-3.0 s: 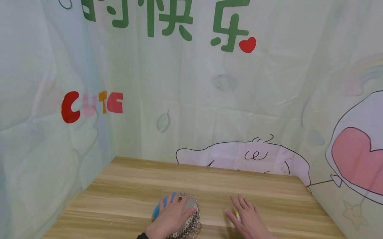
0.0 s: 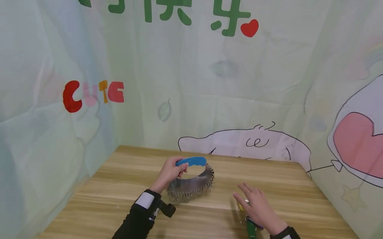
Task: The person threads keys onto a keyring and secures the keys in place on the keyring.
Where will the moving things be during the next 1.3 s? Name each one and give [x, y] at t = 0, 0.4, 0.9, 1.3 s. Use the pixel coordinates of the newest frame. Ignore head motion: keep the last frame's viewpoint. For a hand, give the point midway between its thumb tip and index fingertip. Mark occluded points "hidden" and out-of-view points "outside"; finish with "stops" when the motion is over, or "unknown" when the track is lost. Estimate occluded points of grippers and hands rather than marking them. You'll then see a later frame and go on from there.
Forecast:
metal keyring plate with blue handle: [192, 181] [196, 166] [199, 167] [201, 167]
left hand: [181, 164] [185, 151] [190, 149] [192, 149]
right hand: [228, 187] [228, 181] [219, 157] [214, 154]

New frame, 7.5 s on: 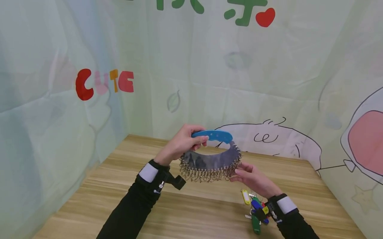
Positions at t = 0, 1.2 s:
right hand: [224, 167] [237, 149]

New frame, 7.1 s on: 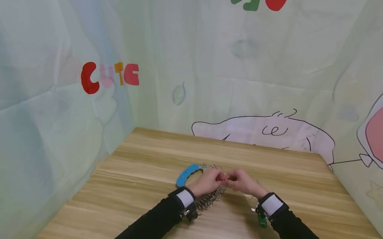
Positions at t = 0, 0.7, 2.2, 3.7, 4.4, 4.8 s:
key with yellow tag: hidden [234, 190] [228, 190] [230, 189] [227, 182] [227, 182]

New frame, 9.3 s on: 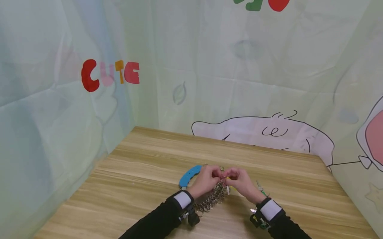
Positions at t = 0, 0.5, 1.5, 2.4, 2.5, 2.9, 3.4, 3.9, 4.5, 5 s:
key with yellow tag: [228, 185] [231, 188] [229, 188] [232, 189] stops

